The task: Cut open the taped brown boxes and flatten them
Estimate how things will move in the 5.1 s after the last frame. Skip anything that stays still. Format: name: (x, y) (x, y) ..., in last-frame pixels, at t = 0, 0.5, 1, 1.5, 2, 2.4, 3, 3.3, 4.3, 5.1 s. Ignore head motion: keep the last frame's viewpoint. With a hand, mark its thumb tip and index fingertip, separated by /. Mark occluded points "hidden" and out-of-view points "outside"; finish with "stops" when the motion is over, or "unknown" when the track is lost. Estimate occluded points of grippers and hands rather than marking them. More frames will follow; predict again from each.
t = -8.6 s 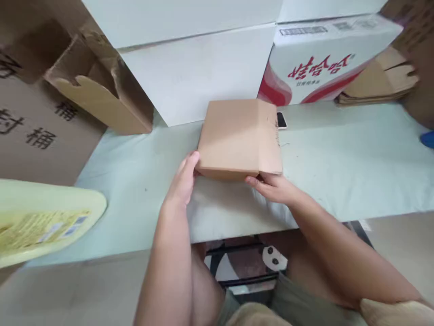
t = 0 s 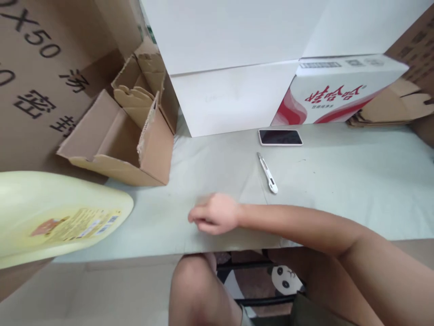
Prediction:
brown cardboard box with clear tape: (121, 141) (119, 141) (208, 190) (248, 171) (248, 181) (245, 179) (243, 177) (244, 180) (248, 183) (227, 171)
right hand: (194, 225)/(190, 224) (133, 182)/(133, 169) (265, 189)/(261, 202) (282, 174)/(296, 146) (295, 181)/(281, 174) (282, 176)/(279, 172) outside outside outside (322, 190)/(313, 193)

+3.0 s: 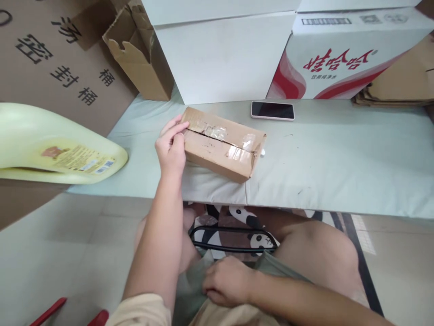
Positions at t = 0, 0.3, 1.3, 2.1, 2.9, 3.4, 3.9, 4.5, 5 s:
brown cardboard box with clear tape: (222, 143) (223, 147) (226, 149) (209, 137) (214, 130) (214, 152) (211, 159) (210, 163) (210, 169)
left hand: (179, 135)/(189, 123) (181, 141)/(192, 128) (184, 141)/(193, 130) (160, 133)/(169, 122) (178, 144)/(193, 173) (183, 148)/(177, 138) (189, 151)/(184, 138) (186, 150)/(184, 138) (182, 154)/(192, 134)
right hand: (206, 297)/(208, 293) outside/(213, 306) (217, 286)/(218, 278) (277, 150)/(273, 155) (254, 158)/(244, 137) (243, 172)/(235, 158) (241, 177)/(232, 163) (244, 180)/(231, 165) (247, 184)/(230, 171)

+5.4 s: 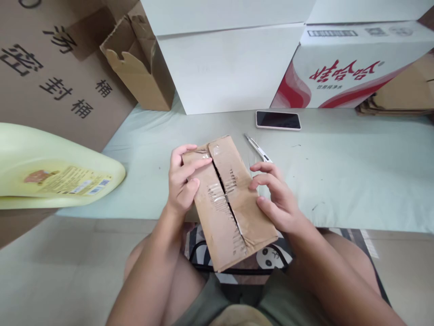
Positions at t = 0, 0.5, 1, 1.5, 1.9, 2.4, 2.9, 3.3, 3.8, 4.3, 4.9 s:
brown cardboard box with clear tape: (229, 201) (230, 201) (232, 201) (230, 203) (238, 213) stops
white utility knife: (258, 149) (258, 149) (261, 153) (275, 147) (283, 193) (259, 191) (260, 191) (259, 188) (263, 180) (261, 182) (268, 187)
left hand: (200, 178)/(213, 161) (200, 178)/(213, 160) (199, 178)/(206, 158) (194, 173)/(191, 148) (202, 174)/(199, 163) (201, 164)/(207, 163) (204, 161)/(206, 163) (204, 160)/(205, 164) (203, 159)/(205, 164) (202, 161)/(205, 165) (201, 157)/(206, 163)
right hand: (254, 196)/(249, 191) (258, 196)/(237, 187) (262, 167)/(260, 166) (267, 169)/(272, 153) (276, 196)/(265, 179) (248, 200)/(236, 188) (247, 201)/(237, 184) (249, 193)/(236, 180) (255, 177)/(242, 174) (252, 180)/(240, 178) (259, 184)/(245, 182)

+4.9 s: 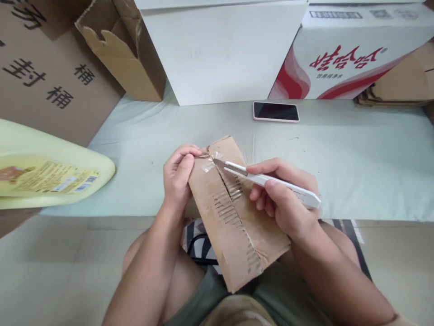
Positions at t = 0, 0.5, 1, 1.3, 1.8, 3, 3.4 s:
brown cardboard box with clear tape: (236, 212) (236, 213) (235, 215) (234, 213) (229, 208) (243, 231) (242, 231)
white utility knife: (266, 181) (277, 188) (268, 183) (293, 147) (256, 149) (246, 142) (246, 142)
left hand: (194, 151)/(200, 157) (184, 151)/(200, 156) (191, 156)/(192, 166) (189, 155)/(190, 166) (174, 148)/(184, 155) (208, 160)/(217, 172) (207, 159)/(215, 173)
right hand: (257, 178)/(242, 177) (263, 180)/(244, 183) (263, 180)/(245, 177) (286, 159)/(280, 147) (258, 164)/(249, 159) (255, 183)/(230, 169) (254, 183)/(229, 160)

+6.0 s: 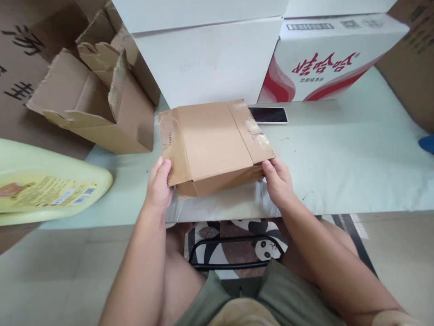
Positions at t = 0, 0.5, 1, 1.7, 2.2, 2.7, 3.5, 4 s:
brown cardboard box with clear tape: (214, 148) (213, 165) (202, 168) (200, 149) (202, 141) (430, 83) (376, 88) (376, 88)
right hand: (260, 159)/(252, 159) (267, 157)/(263, 163) (267, 153)/(266, 166) (256, 160)/(260, 166) (245, 177)/(252, 186) (407, 148)/outside (353, 120)/(358, 120) (351, 122)/(351, 126)

